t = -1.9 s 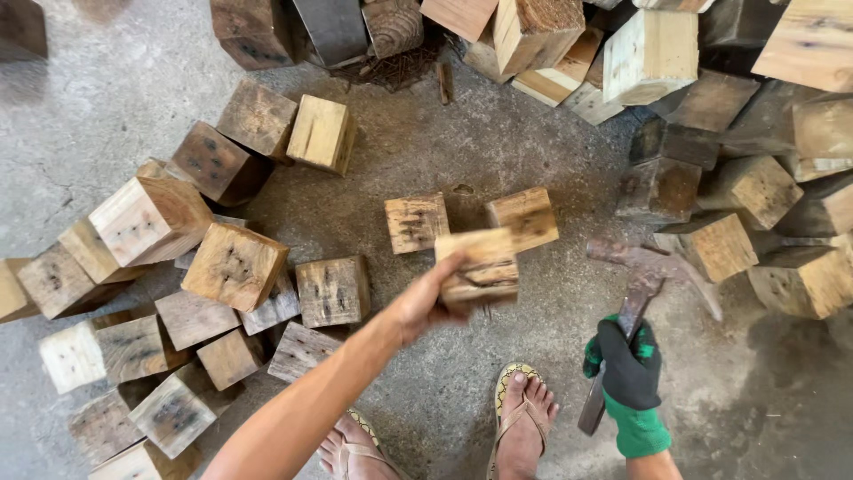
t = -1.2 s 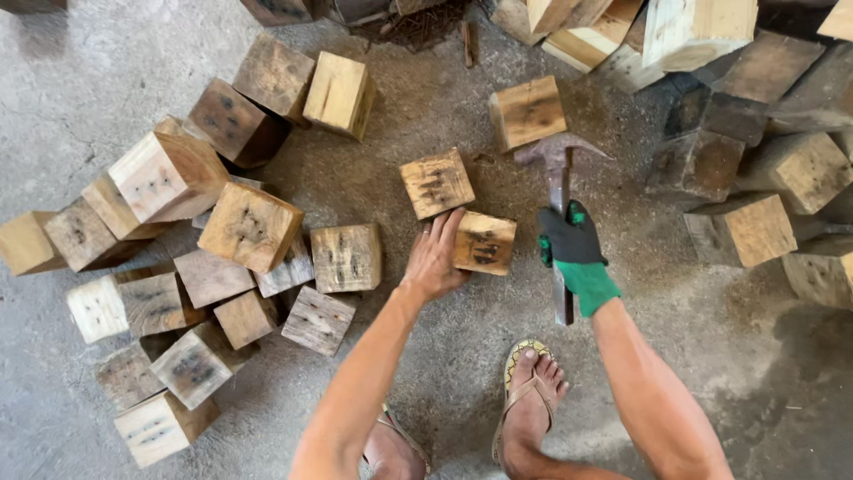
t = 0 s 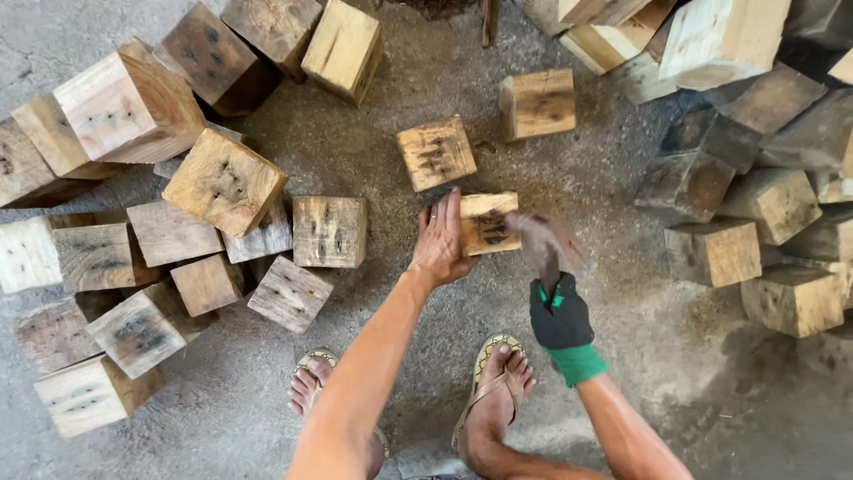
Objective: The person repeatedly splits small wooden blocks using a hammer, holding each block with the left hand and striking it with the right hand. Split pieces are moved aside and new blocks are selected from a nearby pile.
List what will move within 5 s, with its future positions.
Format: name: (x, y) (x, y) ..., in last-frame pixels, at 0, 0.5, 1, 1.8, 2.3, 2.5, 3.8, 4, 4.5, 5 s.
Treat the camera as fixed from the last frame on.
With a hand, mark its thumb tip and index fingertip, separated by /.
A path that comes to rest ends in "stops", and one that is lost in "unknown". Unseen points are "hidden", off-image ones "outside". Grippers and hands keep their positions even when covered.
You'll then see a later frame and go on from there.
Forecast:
rusty claw hammer: (548, 256) (549, 255) (644, 307) (635, 281) (608, 266) (767, 388) (745, 364) (600, 262) (550, 268) (549, 261)
pale wooden block with black nail stains: (489, 223) (490, 220) (493, 220) (507, 226) stops
left hand: (477, 261)/(454, 187) (478, 254)/(455, 182) (477, 254)/(458, 180) (500, 287)/(463, 215) (511, 262)/(482, 204) (511, 267)/(481, 209) stops
right hand: (538, 284)/(550, 290) (545, 287)/(559, 279) (588, 294)/(595, 288) (597, 311)/(603, 308) (588, 304)/(596, 298) (662, 321)/(672, 314) (592, 307)/(601, 303) (574, 287)/(583, 284) (540, 297)/(552, 291) (542, 293)/(550, 288)

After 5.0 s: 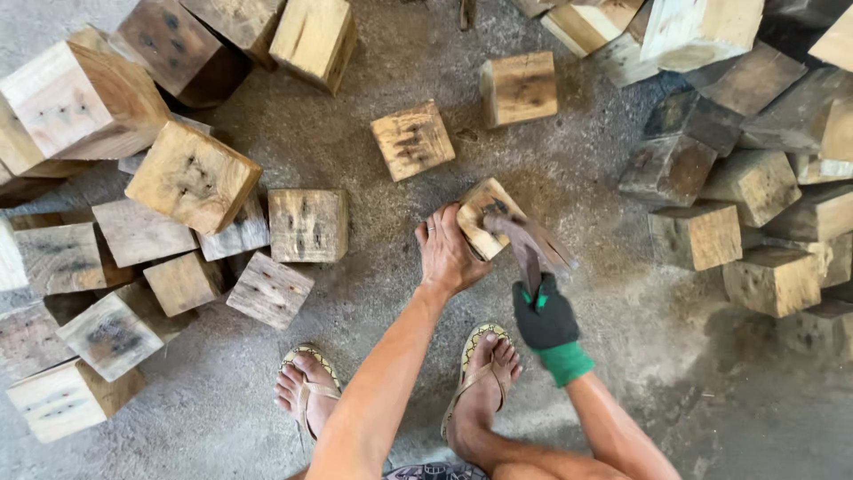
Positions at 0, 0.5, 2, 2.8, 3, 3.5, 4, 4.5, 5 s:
rusty claw hammer: (528, 256) (632, 319) (765, 309) (729, 361) (553, 247) (657, 315) (527, 316) (517, 313) (508, 313)
pale wooden block with black nail stains: (489, 217) (491, 217) (492, 222) (488, 217) (493, 220) (496, 219) (449, 213) (394, 150) (398, 157)
tan wooden block with a dark smudge: (518, 89) (518, 89) (518, 89) (518, 89) (518, 89) (518, 89) (518, 89) (518, 89) (501, 111)
left hand: (487, 263)/(456, 204) (488, 260)/(456, 204) (484, 257)/(455, 200) (480, 265)/(447, 194) (483, 263)/(459, 192) (485, 258)/(461, 191) (444, 251)/(412, 191) (372, 180)/(373, 132) (479, 157)/(490, 69)
right hand: (522, 289)/(530, 283) (545, 294)/(552, 286) (691, 297)/(702, 295) (628, 298)/(636, 302) (537, 269)/(546, 272) (557, 294)/(563, 298) (511, 331)/(512, 340) (496, 324)/(493, 333) (484, 327)/(484, 332)

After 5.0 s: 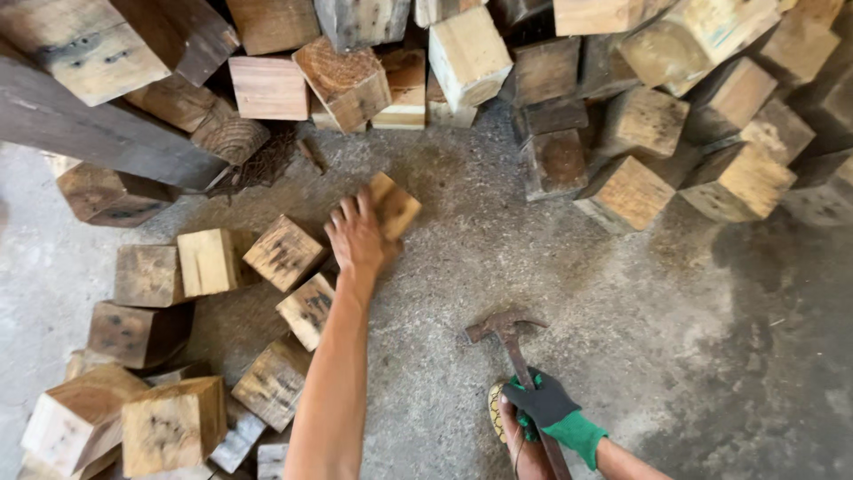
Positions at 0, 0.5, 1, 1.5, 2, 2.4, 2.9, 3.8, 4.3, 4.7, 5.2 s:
rusty claw hammer: (516, 357) (519, 360) (521, 361) (520, 361) (515, 353) (510, 343) (516, 319) (452, 350) (461, 349) (468, 348) (474, 348)
tan wooden block with a dark smudge: (391, 207) (424, 305) (439, 389) outside hidden hidden hidden hidden hidden hidden hidden
dark weathered wooden block: (553, 164) (553, 164) (553, 164) (553, 164) (553, 164) (553, 164) (553, 164) (553, 164) (550, 152) (529, 181) (425, 250)
left hand: (402, 248)/(362, 183) (373, 298)/(409, 293) (430, 436)/(444, 364) outside outside (437, 451)/(453, 428) (287, 429)/(264, 389) (370, 307)/(367, 266) (550, 176)/(586, 144) (517, 203)/(546, 177) (412, 256)/(373, 260)
right hand: (500, 385)/(507, 388) (499, 380)/(505, 389) (504, 383)/(508, 392) (497, 377)/(500, 385) (492, 370)/(497, 377) (518, 388)/(518, 381) (579, 369)/(560, 338) (476, 362)/(473, 347) (491, 360)/(493, 346) (608, 291)/(612, 296) (515, 375)/(508, 359)

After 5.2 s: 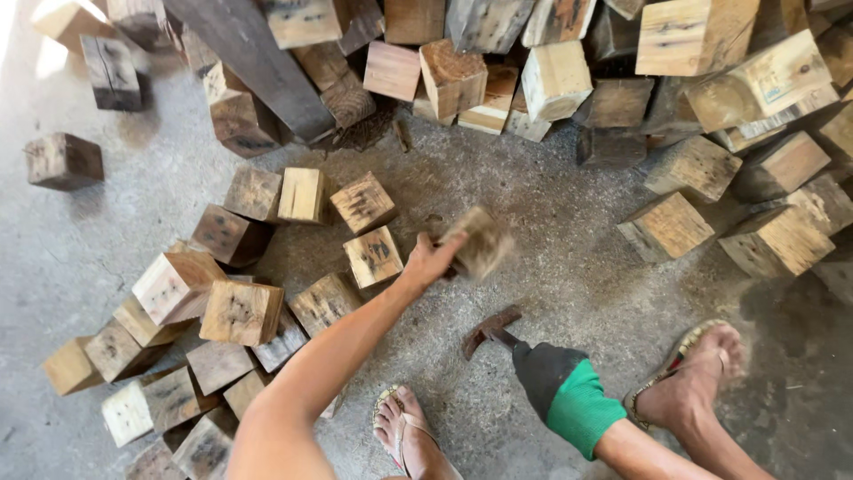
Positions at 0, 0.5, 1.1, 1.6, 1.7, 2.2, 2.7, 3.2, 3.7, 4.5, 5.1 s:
rusty claw hammer: (501, 336) (534, 354) (574, 296) (514, 276) (530, 259) (531, 260) (682, 312) (716, 290) (593, 269) (552, 311) (562, 328)
dark weathered wooden block: (477, 243) (484, 259) (483, 254) (466, 256) (467, 254) (476, 248) (477, 243) (478, 243) (480, 242) (478, 248) (486, 271)
left hand: (467, 240)/(430, 240) (448, 288)/(476, 220) (476, 298)/(459, 218) (438, 277)/(467, 209) (435, 271)/(467, 205) (442, 270)/(464, 204) (475, 288)/(444, 224) (474, 285)/(443, 223) (475, 285)/(446, 225) (472, 290)/(451, 217) (469, 311)/(468, 249)
right hand: (534, 368)/(530, 353) (568, 384)/(563, 346) (550, 324)/(557, 314) (520, 292)/(527, 285) (526, 283)/(538, 277) (525, 294)/(540, 294) (560, 312)/(553, 306) (580, 303)/(574, 315) (553, 305)/(557, 306) (541, 331)/(544, 343) (550, 352)/(548, 362)

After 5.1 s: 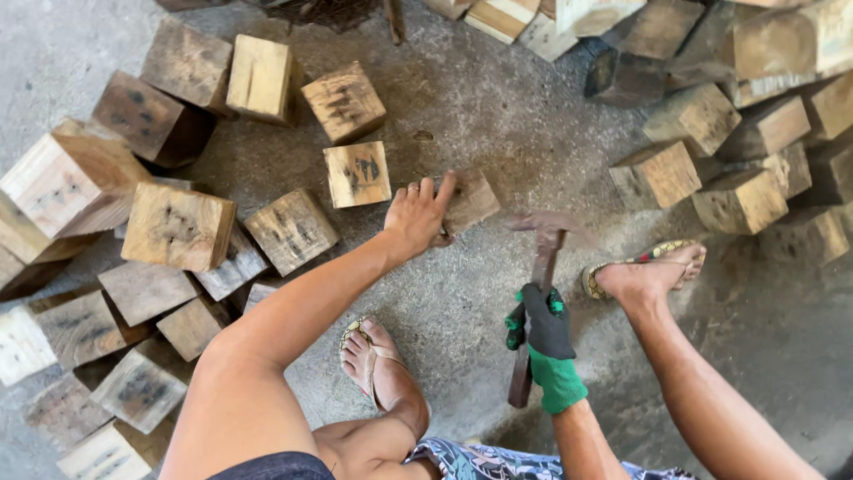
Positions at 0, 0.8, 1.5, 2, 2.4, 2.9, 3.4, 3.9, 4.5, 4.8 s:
rusty claw hammer: (544, 267) (509, 255) (528, 277) (533, 279) (709, 265) (655, 211) (582, 201) (542, 288) (534, 285) (525, 276)
dark weathered wooden block: (468, 201) (473, 204) (480, 201) (461, 167) (457, 166) (455, 165) (456, 166) (466, 164) (368, 142) (382, 126)
left hand: (443, 242)/(452, 174) (431, 236)/(436, 176) (450, 247)/(443, 165) (447, 208)/(420, 138) (444, 216)/(418, 143) (441, 216)/(420, 145) (441, 212)/(422, 142) (451, 213)/(435, 138) (351, 189)/(348, 112) (422, 94)/outside
right hand: (529, 289)/(524, 298) (496, 270)/(498, 279) (517, 281)/(505, 290) (515, 286)/(511, 295) (598, 257)/(588, 266) (565, 244)/(570, 243) (530, 239)/(538, 239) (523, 303)/(529, 312) (518, 303)/(522, 311) (514, 298)/(522, 306)

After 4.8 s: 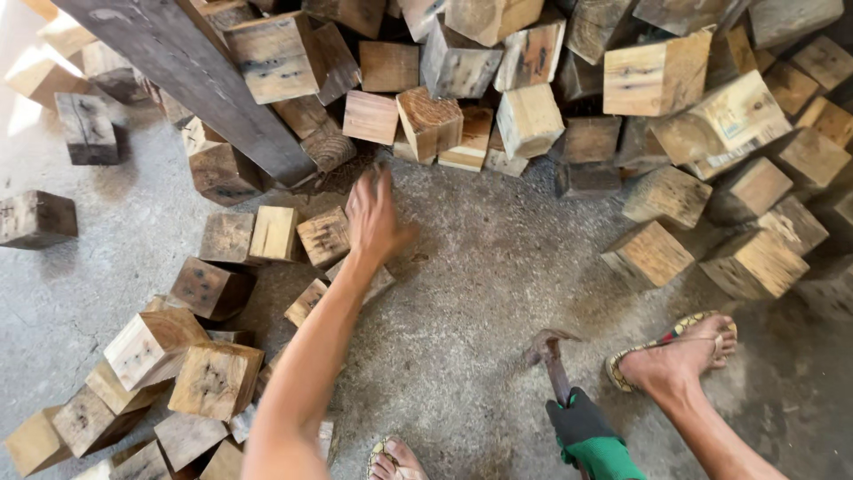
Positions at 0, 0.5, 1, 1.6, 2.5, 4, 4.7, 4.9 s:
rusty claw hammer: (556, 373) (534, 366) (542, 375) (551, 369) (551, 377) (552, 376) stops
orange-brown wooden block with end grain: (429, 124) (426, 176) (479, 225) (318, 201) (256, 295) stops
grey wooden block with nail holes: (458, 64) (458, 64) (458, 64) (458, 64) (437, 274) (264, 324) stops
brown and cream wooden block: (490, 16) (490, 16) (490, 16) (490, 16) (490, 16) (449, 269) (470, 318) (485, 344)
left hand: (414, 228)/(380, 162) (450, 197)/(403, 140) (471, 242)/(442, 213) (326, 226)/(285, 203) (444, 317)/(424, 279) (447, 292)/(465, 265) (459, 341)/(449, 283) (399, 280)/(367, 228)
right hand: (548, 400)/(561, 407) (572, 369)/(592, 372) (535, 408)/(556, 409) (542, 401)/(563, 405) (539, 407)/(559, 412) stops

